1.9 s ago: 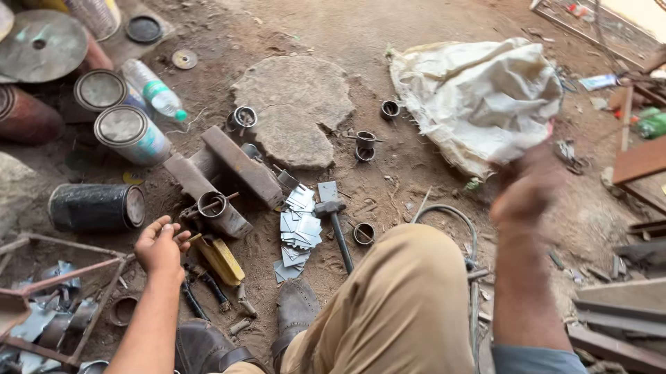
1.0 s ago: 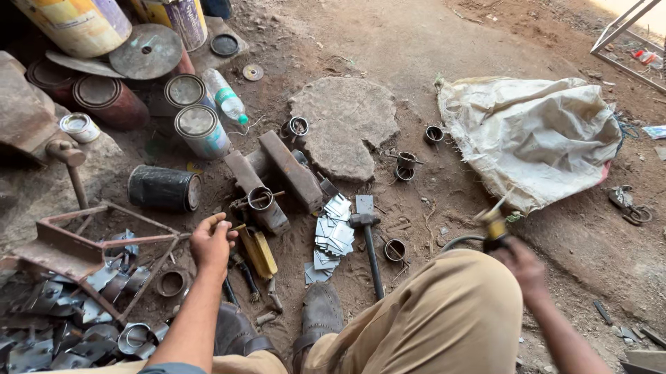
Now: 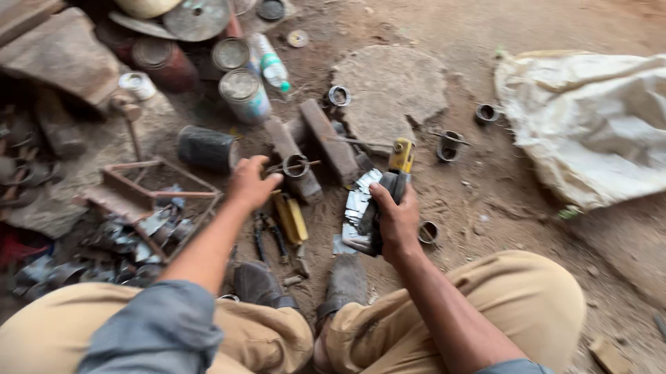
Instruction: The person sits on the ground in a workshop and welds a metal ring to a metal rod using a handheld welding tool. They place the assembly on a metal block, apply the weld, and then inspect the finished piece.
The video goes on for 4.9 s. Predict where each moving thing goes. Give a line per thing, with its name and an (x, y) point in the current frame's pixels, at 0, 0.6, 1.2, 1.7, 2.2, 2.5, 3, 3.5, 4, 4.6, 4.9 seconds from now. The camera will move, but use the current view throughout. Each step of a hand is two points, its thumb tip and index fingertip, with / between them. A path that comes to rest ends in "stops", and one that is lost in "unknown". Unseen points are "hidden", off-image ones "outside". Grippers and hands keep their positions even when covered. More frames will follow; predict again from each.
yellow and black welding electrode holder: (389, 193) (354, 160) (333, 160) (321, 158) (317, 160) (315, 158) (317, 157) (324, 156) (332, 155) (335, 156) (338, 155)
metal ring with cross rod: (295, 166) (283, 153) (267, 153) (264, 151) (261, 152) (260, 151) (264, 151) (267, 151) (271, 151) (275, 152) (277, 153)
left hand: (282, 176)/(267, 156) (291, 168)/(270, 143) (270, 167)/(252, 142) (269, 161)/(253, 141) (266, 163)/(251, 142) (267, 163)/(250, 141) (269, 164)/(253, 142) (272, 163)/(258, 143) (276, 164)/(261, 142) (280, 164)/(265, 142) (281, 165)/(266, 143)
right hand: (373, 185)/(383, 184) (334, 165)/(349, 169) (314, 168)/(328, 171) (302, 164)/(317, 168) (298, 167)/(313, 171) (298, 164)/(313, 169) (299, 162)/(315, 166) (303, 162)/(320, 165) (310, 161)/(327, 164) (315, 162)/(331, 165) (316, 162)/(333, 165)

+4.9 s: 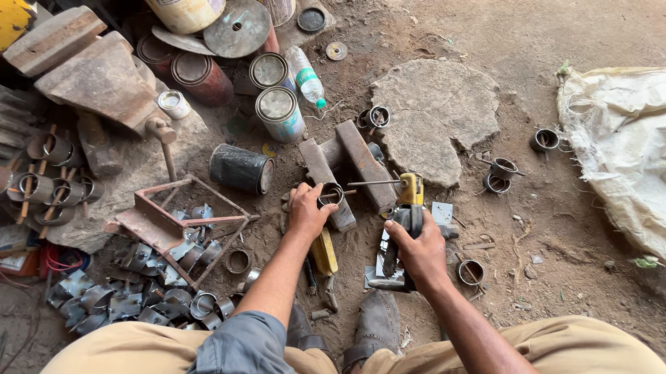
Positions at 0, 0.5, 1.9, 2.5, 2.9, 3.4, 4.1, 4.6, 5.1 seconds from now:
yellow and black welding electrode holder: (408, 217) (407, 220) (405, 220) (415, 217) (408, 220) (404, 221) (420, 215) (419, 220) (423, 223)
left hand: (336, 210)/(321, 185) (338, 207)/(320, 188) (338, 209)/(323, 184) (338, 209)/(325, 186) (337, 210)/(322, 186) (337, 210)/(321, 185) (338, 208)/(323, 183) (336, 216)/(322, 179) (343, 207)/(314, 170)
right hand: (385, 225)/(400, 226) (389, 226)/(401, 223) (385, 227)/(399, 226) (394, 223)/(408, 224) (387, 227)/(400, 226) (383, 227)/(397, 227) (397, 218)/(412, 221) (393, 224)/(410, 224) (395, 229)/(414, 229)

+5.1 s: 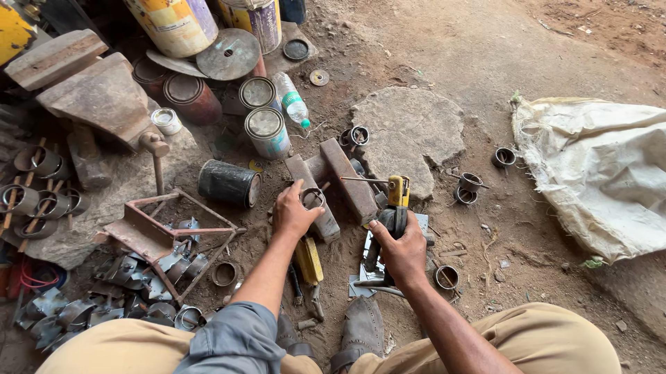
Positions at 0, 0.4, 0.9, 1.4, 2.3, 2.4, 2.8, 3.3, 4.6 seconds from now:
yellow and black welding electrode holder: (394, 218) (396, 219) (395, 220) (394, 237) (377, 241) (378, 240) (372, 243) (371, 242) (377, 229)
left hand: (325, 212)/(299, 179) (306, 199)/(298, 197) (308, 204)/(302, 201) (318, 214)/(310, 219) (313, 216)/(305, 224) (313, 215)/(305, 224) (314, 215)/(306, 223) (315, 212)/(306, 220) (278, 225)/(269, 219)
right hand: (372, 224)/(387, 225) (373, 225)/(389, 226) (374, 225)/(389, 226) (372, 240)/(388, 241) (357, 246)/(371, 245) (356, 245)/(372, 244) (352, 248)/(367, 249) (350, 249)/(365, 249) (355, 235)/(371, 239)

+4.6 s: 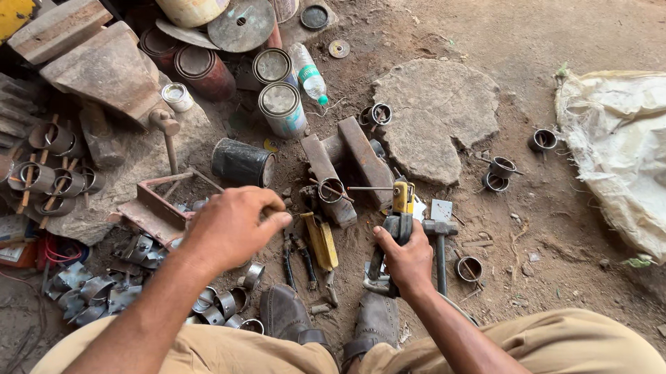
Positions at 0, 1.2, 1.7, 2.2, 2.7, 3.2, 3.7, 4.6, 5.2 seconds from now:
yellow and black welding electrode holder: (400, 223) (392, 228) (404, 221) (404, 219) (415, 230) (603, 266) (606, 305) (521, 274) (521, 274)
left hand: (290, 220)/(281, 212) (294, 238)/(285, 222) (295, 240)/(287, 223) (294, 241)/(285, 227) (300, 274)/(297, 256) (298, 302)/(300, 274) (277, 282)/(278, 255) (294, 276)/(304, 240) (291, 252)/(294, 222)
right hand: (376, 229)/(392, 233) (373, 236)/(386, 237) (382, 226)/(395, 228) (382, 225)/(395, 228) (390, 225)/(402, 226) (565, 220)/(558, 217) (587, 266)/(581, 269) (533, 146)/(520, 135) (325, 187)/(319, 187)

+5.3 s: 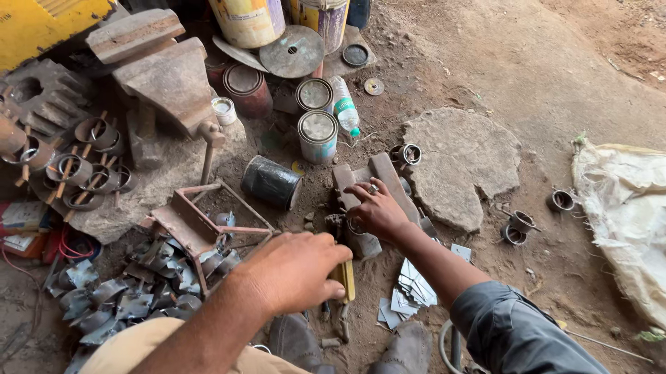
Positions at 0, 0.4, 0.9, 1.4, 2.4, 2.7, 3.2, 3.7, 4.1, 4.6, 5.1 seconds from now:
metal ring with cross rod: (357, 223) (356, 225) (362, 234) (357, 224) (460, 210) stops
left hand: (341, 296)/(341, 264) (334, 306)/(337, 274) (337, 344)/(345, 303) (330, 314)/(337, 277) (308, 336)/(321, 303) (325, 352)/(338, 309) (330, 336)/(334, 295) (338, 311)/(346, 275) (327, 323)/(335, 288) outside/(372, 331) (357, 360)/(367, 315)
right hand: (355, 222)/(349, 220) (358, 221)/(361, 223) (391, 219)/(388, 217) (361, 226)/(366, 223) outside outside (512, 237)/(519, 238) (440, 241)/(445, 232) (477, 261)/(477, 254) (485, 321)/(482, 313) (498, 312)/(496, 308)

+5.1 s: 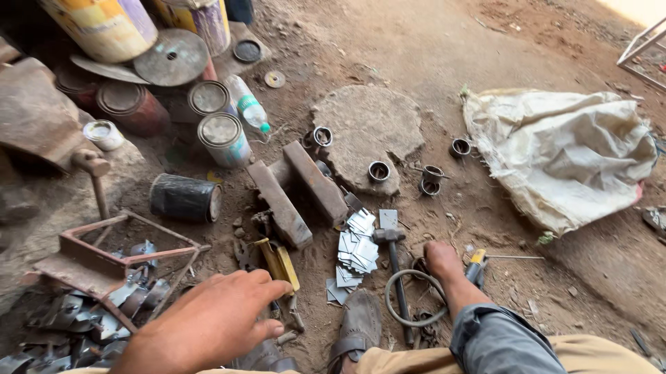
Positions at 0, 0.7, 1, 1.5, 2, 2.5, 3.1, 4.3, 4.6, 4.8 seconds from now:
metal ring with cross rod: (423, 265) (381, 231) (321, 237) (293, 226) (292, 229) (292, 225) (290, 223) (287, 220) (285, 223) (285, 227)
left hand: (279, 331)/(287, 287) (267, 354)/(273, 314) (261, 348)/(266, 311) (264, 326)/(268, 294) (263, 340)/(267, 306) (265, 329)/(272, 302) (275, 229)/(270, 212) (265, 228)/(260, 211) (256, 229)/(249, 214) (249, 231)/(242, 216)
right hand: (427, 252)/(425, 250) (394, 224)/(388, 219) (328, 229)/(328, 228) (298, 208)/(297, 203) (303, 244)/(304, 219) (315, 227)/(316, 217) (311, 226)/(310, 224) (320, 215)/(317, 211) (373, 192)/(369, 190) (435, 215)/(430, 215)

